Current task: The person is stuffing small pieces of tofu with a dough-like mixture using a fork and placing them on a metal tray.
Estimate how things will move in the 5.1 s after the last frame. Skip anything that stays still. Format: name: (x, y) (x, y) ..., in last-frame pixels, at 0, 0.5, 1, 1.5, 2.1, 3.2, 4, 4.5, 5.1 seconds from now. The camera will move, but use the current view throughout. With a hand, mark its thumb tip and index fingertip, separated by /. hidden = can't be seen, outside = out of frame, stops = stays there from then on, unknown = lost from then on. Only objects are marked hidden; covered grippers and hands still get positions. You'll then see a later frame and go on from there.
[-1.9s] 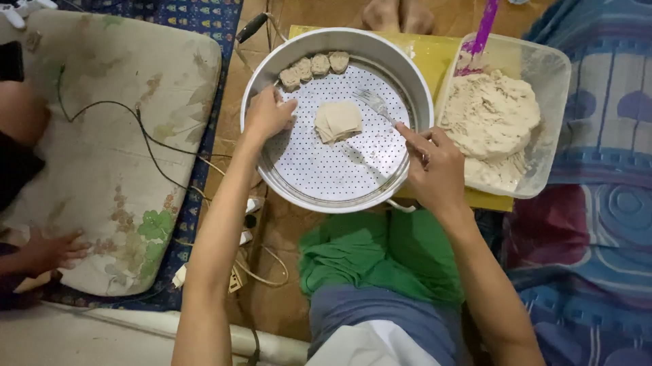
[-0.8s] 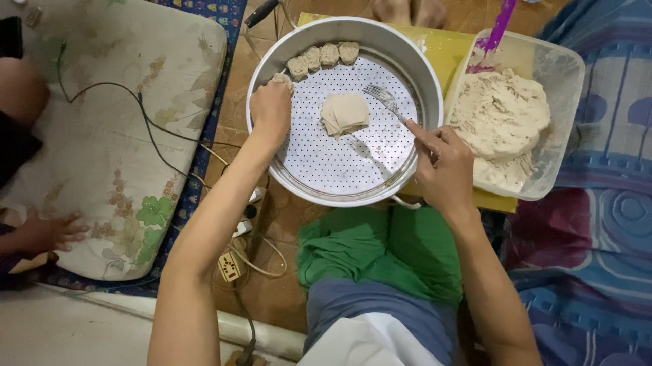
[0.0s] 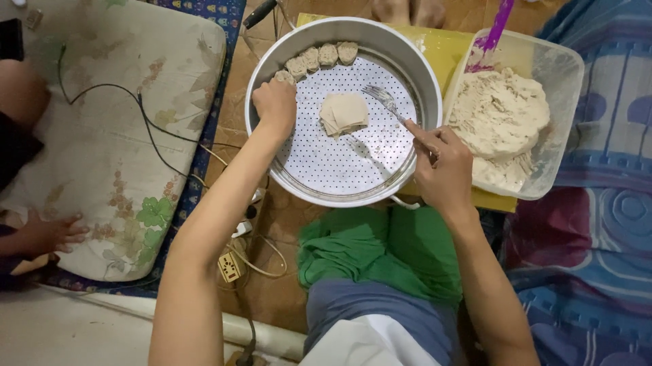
left hand: (286, 95)/(283, 101) (288, 77)/(286, 68) (295, 103)/(280, 99) (312, 116)/(291, 85) (318, 101)/(290, 80) (312, 110)/(299, 93) (306, 108)/(292, 72) (311, 97)/(298, 70) (349, 127)/(350, 113)

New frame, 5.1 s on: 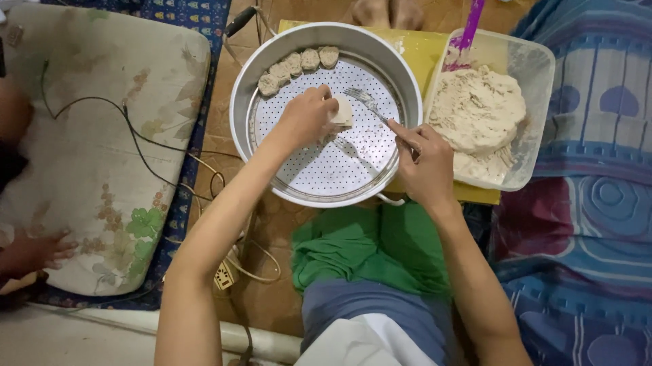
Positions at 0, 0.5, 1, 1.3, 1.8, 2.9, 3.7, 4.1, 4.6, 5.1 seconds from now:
metal fork: (378, 114) (385, 110) (515, 116) (528, 104) (517, 102) (498, 110) (414, 112) (415, 114) (416, 107) (518, 108)
square dumpling wrapper: (338, 109) (331, 55) (351, 57) (354, 66) (357, 69) (368, 83) (383, 90) stops
left hand: (334, 129)/(334, 115) (329, 47)/(333, 46) (349, 49)/(361, 29) (355, 52)/(362, 39) (359, 54)/(366, 42) (369, 69)/(373, 57) (375, 60)/(399, 63) (386, 85)/(386, 56) (379, 82)/(380, 50) (381, 80)/(396, 64)
right hand: (400, 138)/(389, 120) (406, 138)/(396, 117) (531, 126)/(522, 138) (560, 114)/(549, 123) (544, 109)/(552, 118) (509, 120)/(509, 112) (440, 138)/(427, 117) (444, 141)/(427, 120) (441, 136)/(427, 115) (542, 130)/(526, 112)

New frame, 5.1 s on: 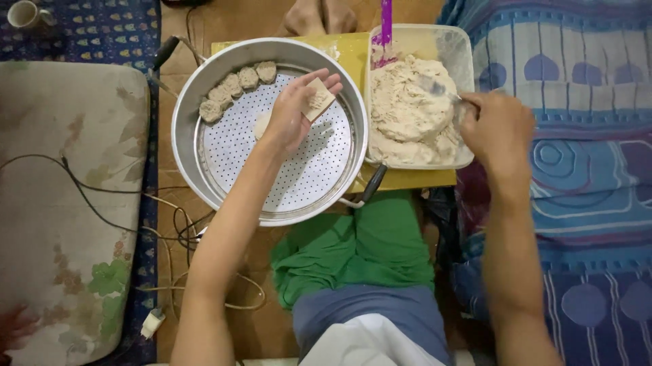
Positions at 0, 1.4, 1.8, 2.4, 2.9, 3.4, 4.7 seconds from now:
metal fork: (450, 96) (434, 103) (429, 91) (357, 112) (362, 108) (358, 110) (425, 99)
square dumpling wrapper: (317, 99) (315, 99) (319, 101) (319, 101) (316, 96) (319, 96) (304, 92)
left hand: (317, 91)/(328, 73) (317, 98)/(320, 68) (313, 83)/(325, 69) (323, 99)/(319, 66) (314, 89)/(308, 56) (318, 90)/(305, 57) (303, 86)/(307, 63)
right hand: (475, 112)/(459, 97) (445, 106)/(443, 104) (439, 102)/(435, 91) (384, 130)/(368, 116) (389, 126)/(375, 115) (393, 129)/(371, 116) (447, 101)/(443, 115)

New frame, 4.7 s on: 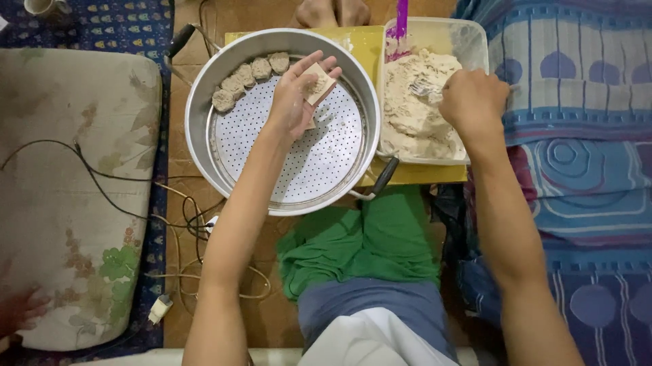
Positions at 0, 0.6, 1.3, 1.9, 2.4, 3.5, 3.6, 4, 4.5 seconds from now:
metal fork: (438, 94) (436, 97) (430, 92) (364, 101) (376, 103) (366, 106) (370, 106) (455, 94) (444, 87)
left hand: (316, 77)/(321, 54) (316, 81)/(323, 54) (323, 82)/(327, 49) (332, 72)/(335, 49) (323, 75)/(318, 38) (329, 76)/(319, 42) (328, 75)/(318, 42) (323, 80)/(340, 65) (332, 89)/(333, 57)
right hand: (460, 96)/(456, 110) (452, 114)/(450, 122) (440, 102)/(437, 94) (392, 124)/(371, 105) (401, 124)/(386, 109) (395, 131)/(375, 111) (402, 129)/(378, 111) (473, 102)/(465, 94) (462, 92)/(461, 110)

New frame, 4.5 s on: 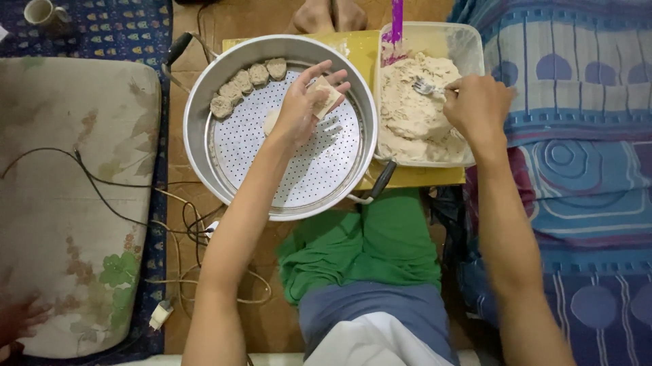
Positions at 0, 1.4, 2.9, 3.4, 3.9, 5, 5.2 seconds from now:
metal fork: (441, 91) (435, 100) (364, 112) (317, 174) (224, 299) (354, 108) (352, 110)
square dumpling wrapper: (323, 97) (324, 96) (325, 93) (286, 91) (297, 91) (318, 86) (319, 86)
left hand: (330, 95)/(331, 64) (323, 79)/(329, 62) (321, 78)/(320, 54) (284, 80)/(279, 52) (293, 78)/(285, 52) (313, 78)/(307, 46) (312, 76)/(310, 44)
right hand: (459, 96)/(458, 114) (446, 105)/(443, 98) (395, 128)/(374, 115) unknown

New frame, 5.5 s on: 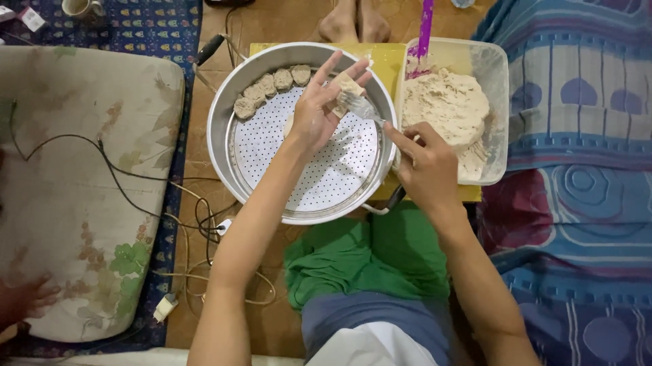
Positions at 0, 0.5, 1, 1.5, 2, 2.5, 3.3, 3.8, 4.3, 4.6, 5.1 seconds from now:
metal fork: (376, 118) (383, 119) (486, 110) (461, 103) (449, 105) (388, 120) (389, 116) (393, 115) (378, 109) (377, 117) (377, 118)
square dumpling wrapper: (345, 95) (348, 95) (344, 99) (345, 99) (348, 102) (353, 106) (350, 95) (345, 93) (344, 92) (340, 90) (334, 86)
left hand: (339, 84)/(342, 53) (344, 87)/(345, 59) (349, 93)/(347, 64) (349, 97)/(347, 65) (335, 74)/(353, 61) (358, 95)/(360, 68) (350, 90)/(340, 53) (343, 96)/(341, 53) (339, 82)/(345, 58) (336, 81)/(334, 55) (329, 78)/(335, 55)
right hand: (405, 147)/(385, 125) (416, 143)/(394, 124) (503, 117)/(499, 137) (471, 110)/(469, 109) (458, 117)/(451, 107) (416, 141)/(397, 126) (419, 138)/(400, 122) (426, 131)/(402, 120) (411, 131)/(387, 115) (411, 139)/(386, 123) (413, 143)/(387, 124)

